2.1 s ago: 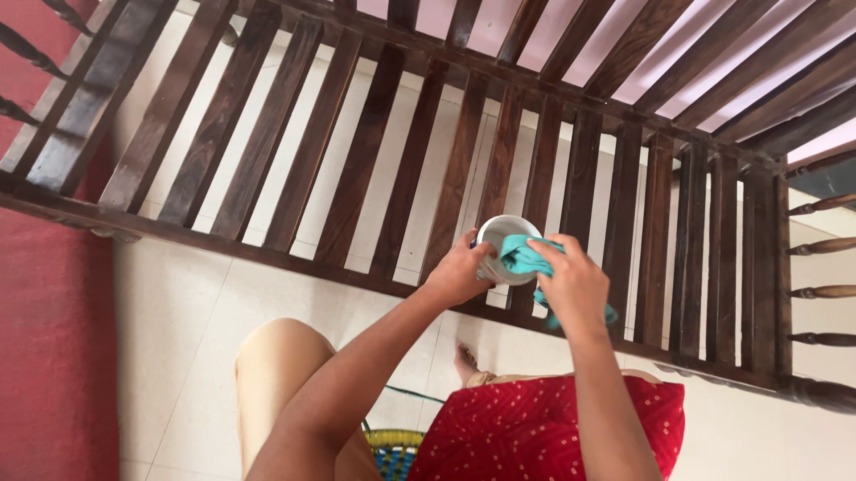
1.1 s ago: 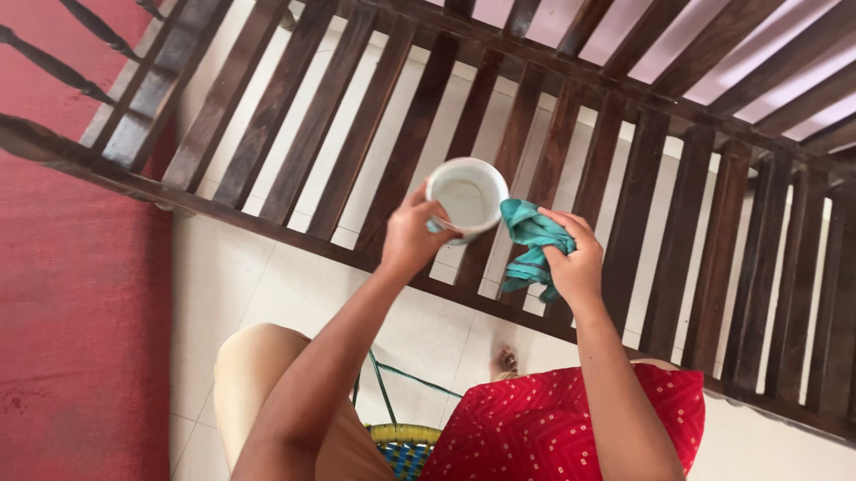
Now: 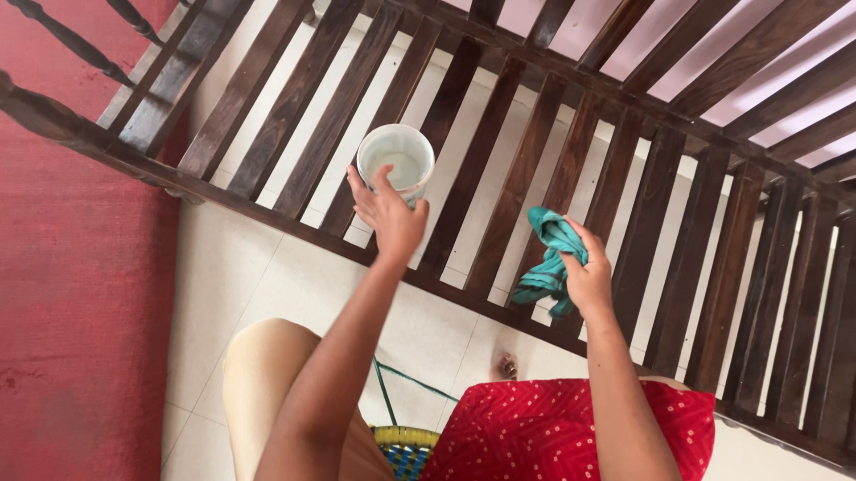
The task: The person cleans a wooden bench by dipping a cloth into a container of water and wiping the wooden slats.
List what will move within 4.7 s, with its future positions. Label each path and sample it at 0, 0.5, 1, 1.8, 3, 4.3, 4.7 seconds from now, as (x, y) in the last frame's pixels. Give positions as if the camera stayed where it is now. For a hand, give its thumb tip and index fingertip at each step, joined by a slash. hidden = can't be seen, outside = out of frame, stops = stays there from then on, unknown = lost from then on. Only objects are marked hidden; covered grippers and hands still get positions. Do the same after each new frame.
teal cleaning cloth: (552, 258) (523, 260) (519, 268) (517, 257) (525, 211) (572, 88) (519, 192)
left hand: (417, 203)/(385, 170) (463, 244)/(448, 209) (463, 233)/(448, 201) (460, 232)/(448, 200) (455, 234)/(444, 202) stops
right hand: (561, 247)/(566, 218) (505, 239)/(507, 233) (490, 275)/(492, 255) (493, 268)/(489, 254) (531, 204)/(514, 177) (573, 116)/(565, 77) (518, 223)/(511, 197)

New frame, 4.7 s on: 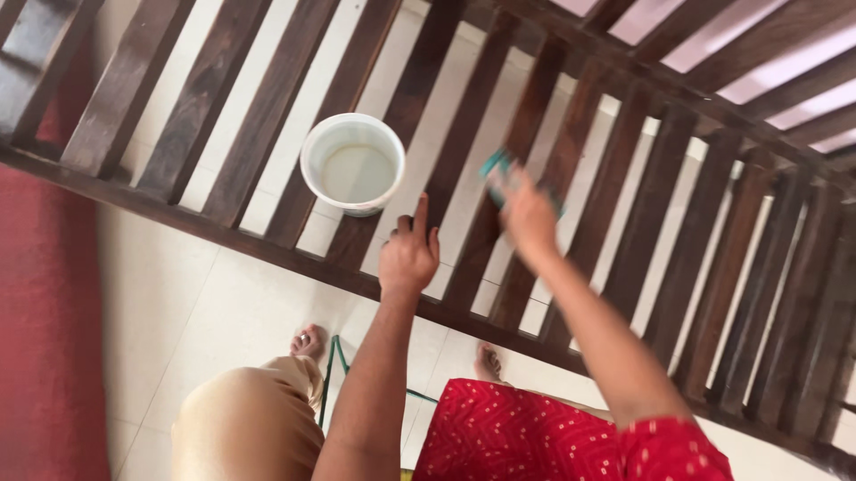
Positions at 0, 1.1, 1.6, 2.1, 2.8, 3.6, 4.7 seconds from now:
teal cleaning cloth: (511, 179) (526, 151) (554, 293) (561, 168) (583, 223) (562, 199) (570, 163)
left hand: (436, 232)/(423, 195) (426, 230)/(412, 191) (453, 235)/(433, 197) (486, 279)/(475, 242) (484, 283)/(476, 248) (486, 279)/(478, 245) (506, 222)/(500, 182)
right hand: (509, 214)/(501, 184) (525, 167)/(508, 139) (565, 308)/(545, 289) (576, 193)/(546, 169) (547, 241)/(539, 205) (572, 217)/(546, 187) (596, 176)/(560, 160)

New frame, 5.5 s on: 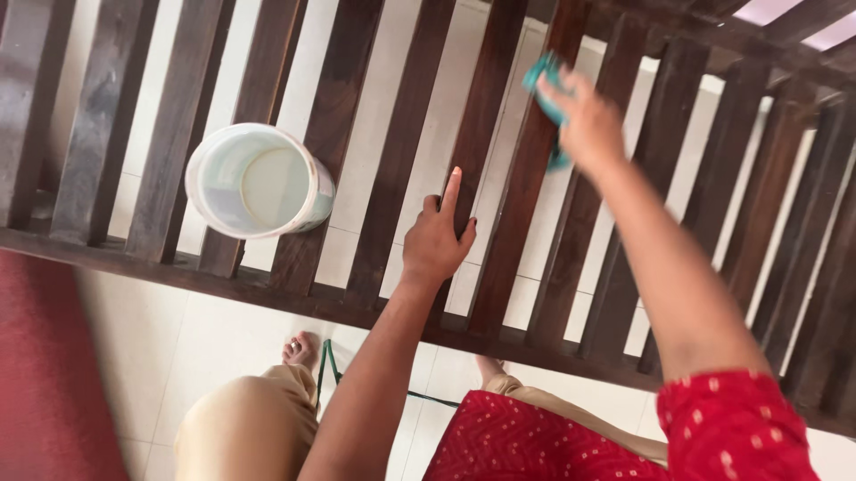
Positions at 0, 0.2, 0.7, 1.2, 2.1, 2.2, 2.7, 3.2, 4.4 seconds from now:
teal cleaning cloth: (550, 99) (507, 229) (533, 161) (529, 266) (574, 327) (591, 324) (618, 234) (618, 265) (576, 330)
left hand: (472, 222)/(454, 168) (476, 225)/(454, 170) (471, 210)/(458, 167) (473, 207)/(466, 169) (481, 203)/(471, 164) (482, 201)/(472, 162) (481, 203)/(465, 163) (491, 206)/(464, 164) (532, 268)/(511, 227)
right hand: (575, 122)/(539, 82) (519, 247)/(496, 230) (524, 150)/(522, 116) (502, 292)/(505, 284) (606, 326)/(592, 291) (633, 329)/(614, 291) (652, 234)/(647, 200) (593, 319)/(564, 289) (547, 342)/(541, 328)

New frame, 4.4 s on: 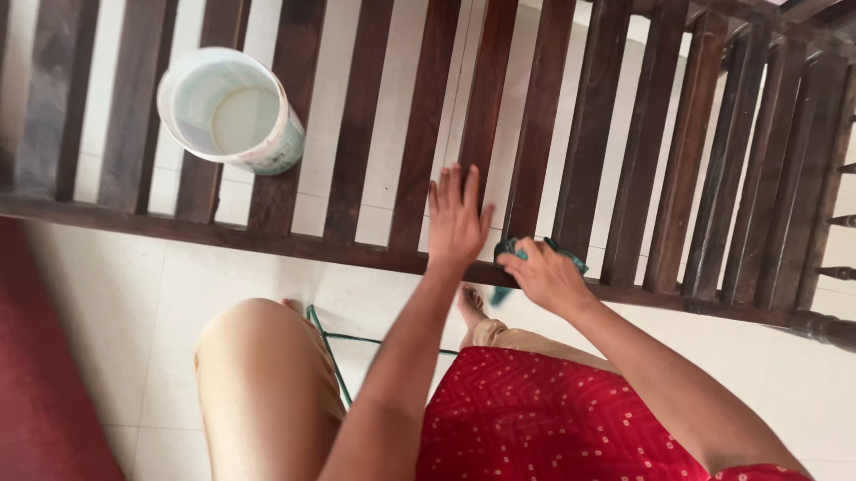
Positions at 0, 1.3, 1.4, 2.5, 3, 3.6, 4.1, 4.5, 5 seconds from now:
teal cleaning cloth: (532, 257) (514, 221) (521, 192) (545, 44) (527, 183) (561, 107) (508, 264) (521, 222) (512, 252)
left hand: (489, 204)/(465, 166) (478, 201)/(468, 160) (479, 199)/(472, 157) (476, 170)/(479, 124) (492, 155)/(483, 122) (482, 161)/(479, 121) (483, 199)/(484, 161) (476, 202)/(473, 171) (469, 208)/(470, 177)
right hand: (508, 270)/(501, 259) (506, 222)/(513, 200) (508, 191)/(515, 173) (543, 48)/(558, 36) (523, 176)/(518, 150) (518, 88)/(520, 81) (507, 265)/(503, 254) (507, 199)/(540, 181) (511, 229)/(531, 235)

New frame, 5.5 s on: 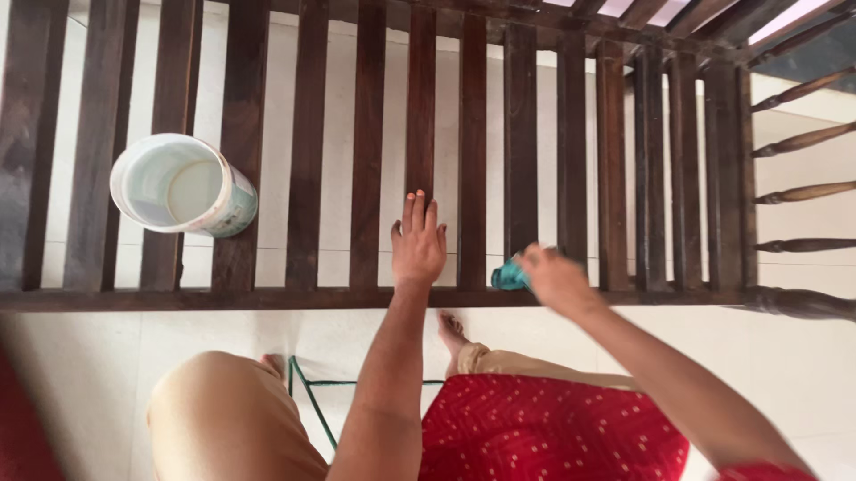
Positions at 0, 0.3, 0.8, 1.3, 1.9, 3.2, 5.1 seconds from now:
teal cleaning cloth: (515, 274) (506, 216) (509, 181) (651, 230) (546, 191) (517, 169) (516, 60)
left hand: (442, 227)/(431, 204) (443, 226)/(431, 201) (441, 223)/(432, 199) (443, 231)/(431, 206) (446, 230)/(431, 204) (445, 231)/(430, 201) (439, 154)/(422, 116)
right hand: (540, 272)/(520, 258) (519, 214)/(511, 198) (517, 181)/(520, 165) (680, 230)/(699, 213) (510, 185)/(510, 170) (513, 153)/(508, 135) (512, 66)/(521, 55)

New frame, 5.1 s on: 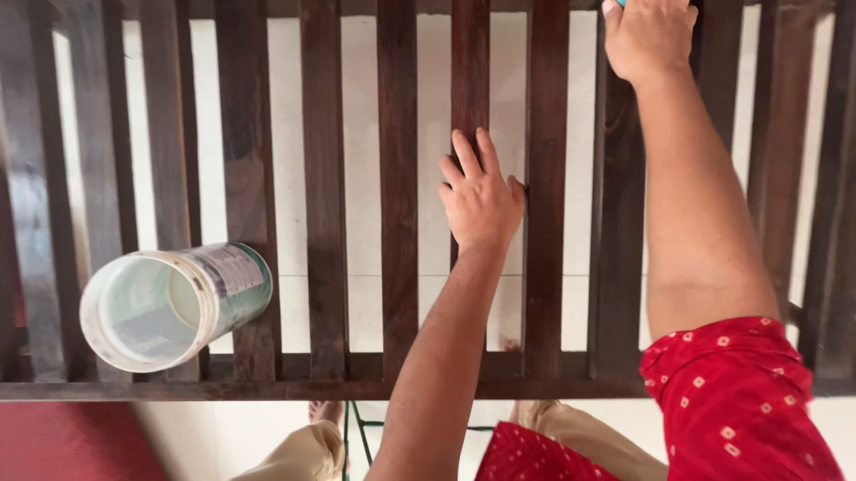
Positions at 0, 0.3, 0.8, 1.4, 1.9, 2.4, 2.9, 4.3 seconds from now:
teal cleaning cloth: (621, 4) (625, 133) outside (651, 316) (657, 343) (500, 402) (659, 378) (447, 404)
left hand: (507, 180)/(477, 132) (504, 175)/(475, 125) (502, 159)/(479, 105) (510, 266)/(488, 204) (448, 402)/(431, 350) (428, 406)/(401, 349) (416, 395)/(390, 341) (289, 351)/(195, 312)
right hand: (614, 15)/outside (618, 163)/(619, 130) outside (590, 326)/(599, 322) (571, 317)/(576, 306) (432, 400)/(429, 388) (629, 348)/(630, 334) (442, 383)/(437, 368)

